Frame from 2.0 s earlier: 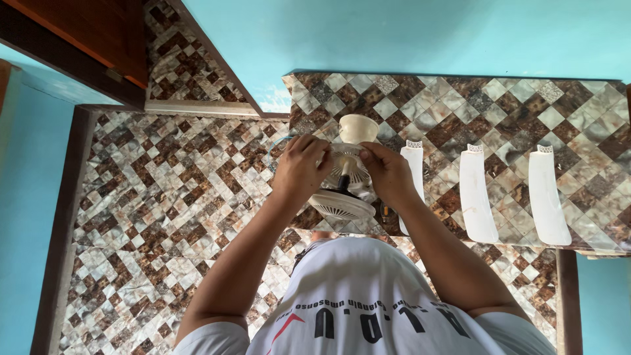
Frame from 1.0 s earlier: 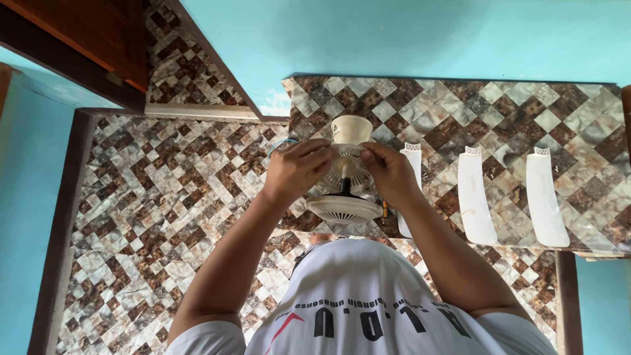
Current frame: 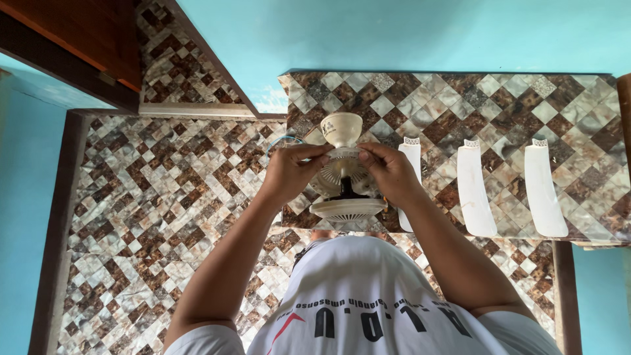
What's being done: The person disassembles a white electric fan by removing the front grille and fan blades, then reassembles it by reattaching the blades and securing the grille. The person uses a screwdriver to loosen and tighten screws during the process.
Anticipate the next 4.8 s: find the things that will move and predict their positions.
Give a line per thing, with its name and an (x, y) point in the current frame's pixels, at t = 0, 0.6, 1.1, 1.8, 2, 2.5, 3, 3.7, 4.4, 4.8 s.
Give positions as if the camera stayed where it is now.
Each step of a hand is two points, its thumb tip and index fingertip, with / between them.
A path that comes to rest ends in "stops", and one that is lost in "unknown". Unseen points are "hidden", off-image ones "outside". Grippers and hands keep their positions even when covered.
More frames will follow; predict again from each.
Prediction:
black-handled screwdriver: (385, 205) (385, 205) (385, 205) (395, 201) (378, 216) (349, 204) (345, 211) (345, 211) (354, 239) (344, 175)
left hand: (325, 160)/(329, 150) (332, 167)/(333, 163) (326, 171)/(329, 167) (329, 168)/(333, 161) (330, 169)/(333, 162) (329, 172)/(332, 165) (328, 174)/(330, 167) (329, 175)/(331, 165) (330, 173)/(333, 164) (332, 162)/(337, 148)
right hand: (362, 156)/(356, 149) (355, 165)/(352, 162) (348, 176)/(345, 168) (397, 202)/(400, 199) (387, 207)/(389, 203) (362, 202)/(367, 192) (360, 212)/(357, 213) (357, 209)/(360, 205) (358, 204)/(359, 205) (332, 165)/(335, 173)

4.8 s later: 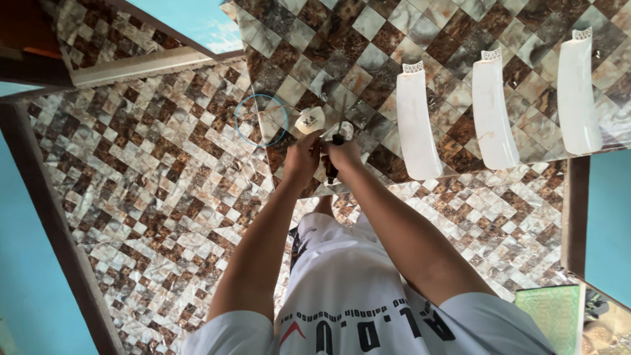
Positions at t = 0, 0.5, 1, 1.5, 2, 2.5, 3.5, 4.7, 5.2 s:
black-handled screwdriver: (339, 131) (346, 136) (343, 134) (340, 135) (341, 136) (345, 139) (344, 141) (353, 189) (359, 153)
left hand: (317, 147)/(320, 129) (322, 147)/(325, 134) (321, 148)/(325, 134) (321, 151)/(326, 137) (323, 150)/(327, 136) (325, 149)/(327, 137) (323, 151)/(326, 140) (340, 170)/(342, 160) (342, 165)/(343, 158)
right hand: (320, 143)/(325, 150) (329, 144)/(330, 147) (330, 142)/(329, 149) (328, 144)/(333, 146) (329, 144)/(333, 149) (332, 148)/(328, 151) (332, 149)/(335, 156) (348, 169)/(342, 171) (349, 166)/(354, 165)

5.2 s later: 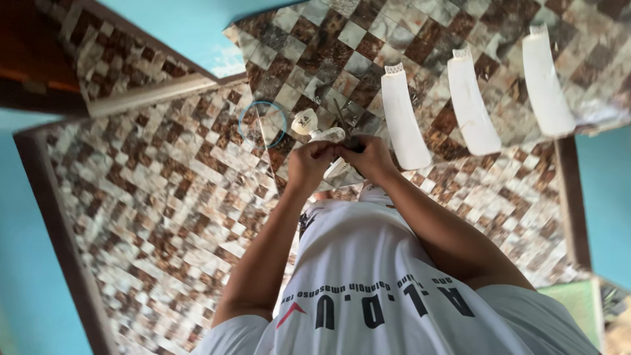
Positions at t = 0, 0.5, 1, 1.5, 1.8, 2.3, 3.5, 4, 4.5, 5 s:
black-handled screwdriver: (346, 134) (347, 132) (370, 137) (336, 133) (322, 133) (328, 130) (328, 130) (326, 131) (346, 125) (361, 125)
left hand: (332, 150)/(333, 144) (284, 170)/(280, 153) (309, 151)/(308, 145) (312, 146)/(310, 138) (314, 145)/(313, 136) (317, 142)/(316, 133) (316, 144)/(316, 133) (318, 148)/(318, 138) (313, 149)/(317, 134) (321, 146)/(318, 138)
right hand: (338, 150)/(343, 150) (339, 145)/(342, 144) (361, 151)/(364, 152) (335, 139)/(338, 132) (328, 140)/(327, 130) (328, 135)/(329, 127) (327, 135)/(329, 128) (329, 137)/(327, 129) (342, 127)/(342, 115) (360, 131)/(365, 125)

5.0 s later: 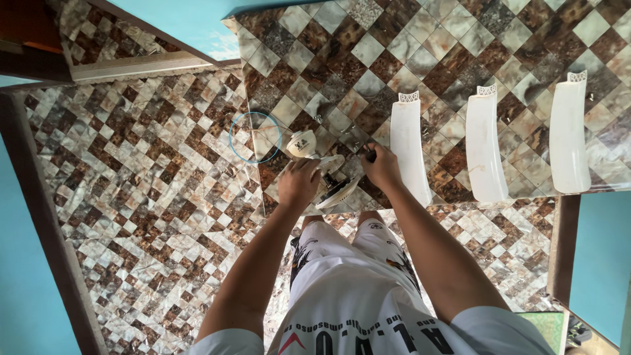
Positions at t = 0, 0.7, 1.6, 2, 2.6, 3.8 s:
black-handled screwdriver: (364, 149) (326, 121) (366, 159) (343, 154) (367, 154) (327, 162)
left hand: (320, 170)/(318, 160) (307, 185)/(305, 171) (309, 168)/(310, 160) (313, 163)/(316, 156) (315, 165)/(317, 158) (310, 164)/(309, 156)
right hand: (362, 156)/(368, 150) (331, 123)/(323, 116) (356, 162)/(357, 159) (338, 157)/(340, 152) (359, 156)/(362, 154) (323, 162)/(324, 159)

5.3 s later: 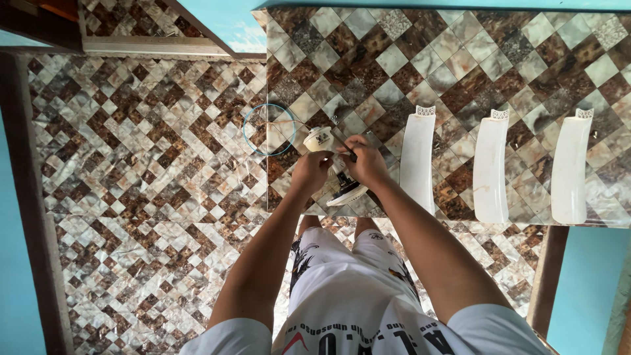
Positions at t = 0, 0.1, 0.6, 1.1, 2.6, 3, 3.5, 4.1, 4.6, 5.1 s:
white fan motor assembly: (334, 167) (335, 166) (335, 166) (336, 167) (336, 167) (331, 167) (317, 179) (325, 181) (342, 173) (341, 168)
black-handled screwdriver: (348, 151) (347, 150) (347, 154) (348, 156) (375, 146) (377, 160) (360, 191) (360, 180) (400, 164) (361, 155)
left hand: (331, 160)/(333, 154) (330, 160)/(332, 154) (337, 164)/(334, 152) (336, 161)/(336, 155) (328, 161)/(327, 156) (324, 172)/(319, 171) (299, 181)/(297, 178) (308, 184)/(306, 178) (334, 164)/(333, 159) (333, 161)/(337, 153)
right hand: (341, 155)/(341, 148) (339, 155)/(339, 149) (340, 154)/(341, 148) (341, 159)/(340, 147) (368, 145)/(371, 140) (368, 166)/(377, 158) (352, 194)/(349, 192) (353, 185)/(357, 183) (382, 172)/(385, 171) (354, 163)/(357, 158)

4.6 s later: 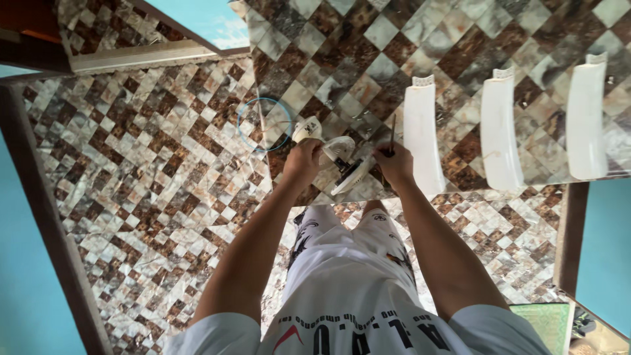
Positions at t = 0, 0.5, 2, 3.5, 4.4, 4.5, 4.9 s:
black-handled screwdriver: (391, 142) (347, 137) (335, 140) hidden (331, 138) hidden hidden
right hand: (374, 152)/(377, 151) (340, 146)/(344, 140) (332, 145)/(332, 141) (328, 146)/(327, 141) (326, 142)/(323, 133) (326, 144)/(326, 136) (330, 148)/(328, 144)

